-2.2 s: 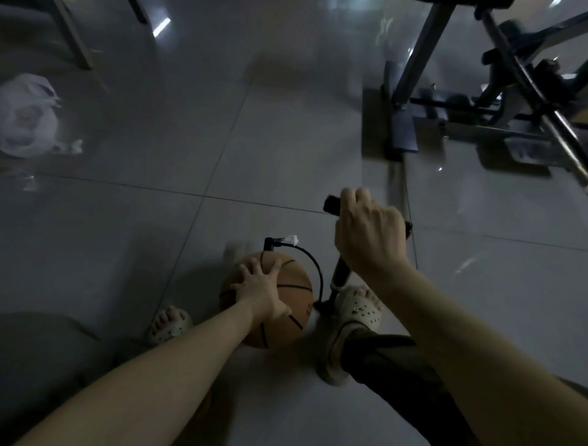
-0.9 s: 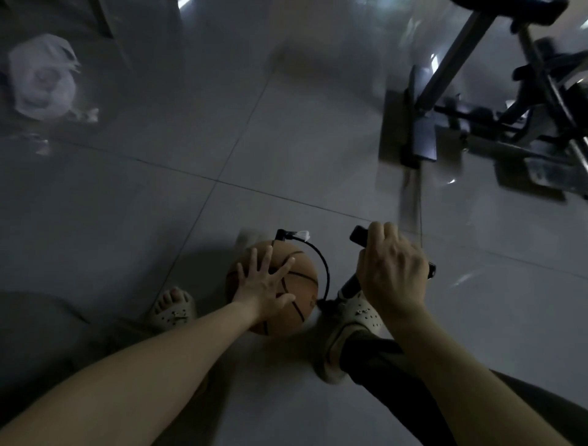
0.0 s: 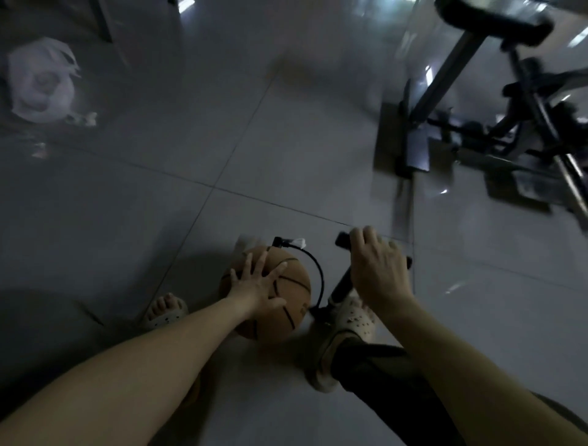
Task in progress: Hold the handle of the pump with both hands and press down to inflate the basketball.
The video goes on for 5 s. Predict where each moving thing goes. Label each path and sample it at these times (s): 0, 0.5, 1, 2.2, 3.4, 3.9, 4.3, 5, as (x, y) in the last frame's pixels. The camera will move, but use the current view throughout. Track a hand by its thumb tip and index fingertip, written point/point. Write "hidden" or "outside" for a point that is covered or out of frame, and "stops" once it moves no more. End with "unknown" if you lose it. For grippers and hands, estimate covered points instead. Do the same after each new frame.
black hand pump with hose: (355, 274) (353, 281) (345, 296) (356, 304) (355, 304) (349, 304) (368, 286) (349, 304)
left hand: (285, 299)/(284, 260) (298, 300)/(298, 263) (302, 302)/(302, 263) (349, 308)/(361, 273) (348, 308)/(356, 267) (345, 307)/(358, 272) (359, 268)/(370, 246) (347, 313)/(355, 275)
right hand: (362, 257)/(359, 244) (365, 259)/(360, 259) (350, 284)/(346, 280) (366, 307)/(373, 292) (362, 301)/(368, 281) (354, 305)/(359, 296) (395, 297)/(392, 265) (337, 317)/(361, 278)

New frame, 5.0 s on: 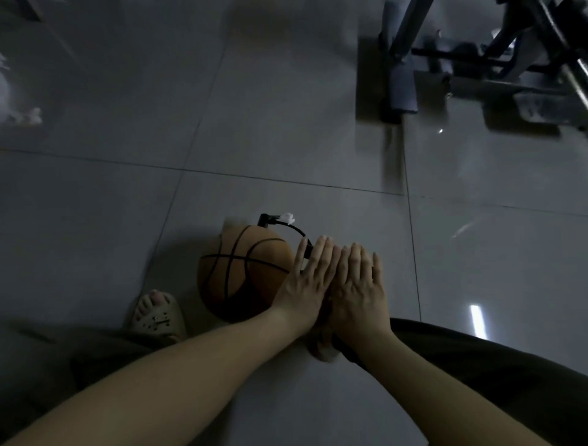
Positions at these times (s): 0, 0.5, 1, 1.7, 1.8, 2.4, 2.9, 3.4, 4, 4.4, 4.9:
black hand pump with hose: (333, 278) (347, 247) (336, 271) (344, 249) (349, 252) (335, 275) (342, 251) (338, 273) (334, 272) (337, 242) (332, 273)
left hand: (332, 287)/(335, 245) (347, 240)/(352, 215) (338, 270)/(339, 228) (337, 227)/(356, 207) (345, 238)/(351, 225) (331, 268)/(331, 252) (344, 237)/(341, 227) (334, 266)/(330, 259) (326, 264)/(327, 254) (340, 221)/(337, 213) (326, 267)/(324, 261)
right hand: (322, 294)/(344, 248) (375, 243)/(361, 227) (328, 283)/(350, 236) (373, 244)/(358, 221) (376, 249)/(361, 220) (338, 274)/(343, 262) (369, 255)/(365, 235) (345, 275)/(348, 267) (336, 274)/(340, 262) (350, 231)/(355, 220) (332, 284)/(341, 271)

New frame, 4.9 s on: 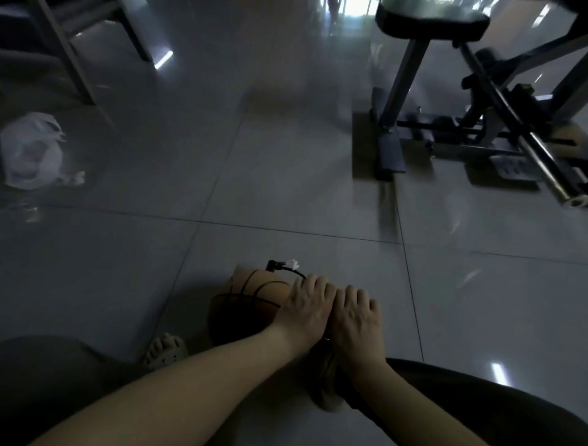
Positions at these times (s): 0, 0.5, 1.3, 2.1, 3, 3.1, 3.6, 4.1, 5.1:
black hand pump with hose: (332, 313) (336, 317) (334, 312) (337, 304) (337, 304) (337, 304) (341, 307) (345, 288) (341, 291)
left hand: (325, 305)/(324, 299) (335, 306)/(335, 296) (326, 303)/(327, 299) (247, 314)/(216, 287) (253, 323)/(221, 294) (253, 321)/(222, 292) (324, 316)/(332, 284) (339, 265)/(346, 259) (339, 276)/(339, 270)
right hand: (332, 321)/(339, 309) (336, 320)/(340, 307) (340, 314)/(341, 306) (262, 315)/(271, 306) (265, 323)/(287, 301) (265, 321)/(286, 303) (342, 321)/(347, 287) (362, 275)/(361, 268) (359, 293)/(354, 278)

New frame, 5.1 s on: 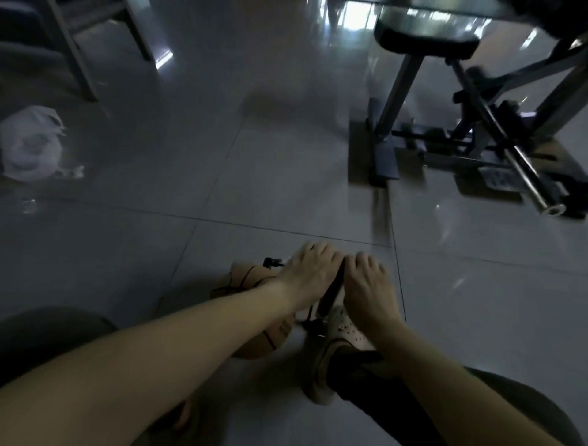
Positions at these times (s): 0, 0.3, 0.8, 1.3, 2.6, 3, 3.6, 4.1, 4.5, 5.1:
black hand pump with hose: (335, 285) (340, 294) (330, 311) (340, 271) (340, 271) (328, 304) (336, 288) (335, 298) (329, 308) (341, 286)
left hand: (335, 267)/(335, 264) (340, 271)/(336, 268) (324, 296)/(324, 290) (339, 251)/(341, 247) (343, 248)/(343, 248) (326, 293)/(325, 283) (338, 276)/(341, 267) (332, 282)/(328, 280) (323, 295)/(322, 290) (342, 268)/(338, 263)
right hand: (353, 285)/(349, 271) (350, 282)/(353, 278) (334, 307)/(338, 300) (359, 261)/(356, 255) (359, 254)/(357, 255) (338, 293)/(338, 292) (350, 288)/(350, 274) (346, 284)/(344, 286) (334, 298)/(335, 296) (355, 274)/(353, 271)

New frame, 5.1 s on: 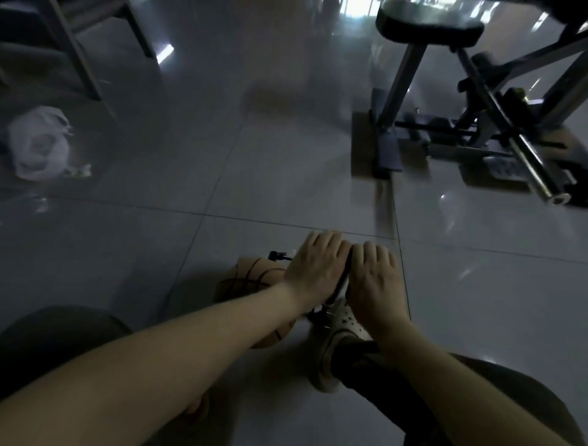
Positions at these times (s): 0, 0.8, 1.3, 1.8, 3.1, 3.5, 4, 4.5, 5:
black hand pump with hose: (344, 278) (333, 294) (338, 278) (330, 294) (334, 298) (345, 268) (334, 293) stops
left hand: (344, 260)/(341, 256) (329, 281)/(330, 271) (339, 260)/(339, 256) (328, 287)/(328, 279) (328, 295)/(327, 279) (344, 249)/(345, 242) (329, 281)/(327, 280) (334, 279)/(335, 272) (333, 277)/(331, 273)
right hand: (357, 266)/(355, 263) (336, 293)/(341, 284) (345, 269)/(348, 264) (337, 287)/(337, 288) (336, 299)/(340, 293) (362, 261)/(357, 251) (331, 299)/(339, 283) (338, 290)/(340, 277) (344, 279)/(345, 278)

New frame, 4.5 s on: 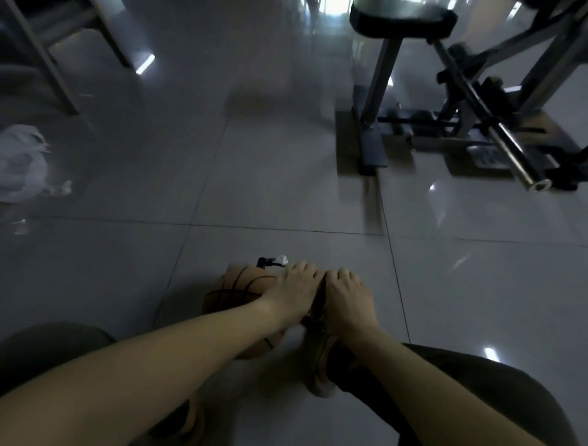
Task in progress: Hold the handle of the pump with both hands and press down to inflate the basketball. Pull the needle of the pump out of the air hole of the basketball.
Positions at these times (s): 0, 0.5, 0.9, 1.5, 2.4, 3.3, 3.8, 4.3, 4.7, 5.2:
black hand pump with hose: (321, 294) (323, 294) (321, 302) (322, 277) (320, 285) (319, 301) (324, 292) stops
left hand: (319, 284)/(320, 277) (318, 282)/(317, 277) (313, 295)/(313, 288) (322, 256)/(319, 254) (314, 272)/(320, 261) (312, 290)/(312, 287) (250, 307)/(220, 283) (247, 313)/(218, 286) (244, 318)/(215, 290) (252, 333)/(249, 288)
right hand: (324, 295)/(326, 281) (330, 283)/(331, 282) (326, 297)/(327, 292) (334, 272)/(334, 257) (328, 277)/(327, 263) (321, 299)/(327, 288) (261, 315)/(276, 297) (261, 319)/(279, 300) (260, 323)/(280, 295) (275, 284)/(275, 290)

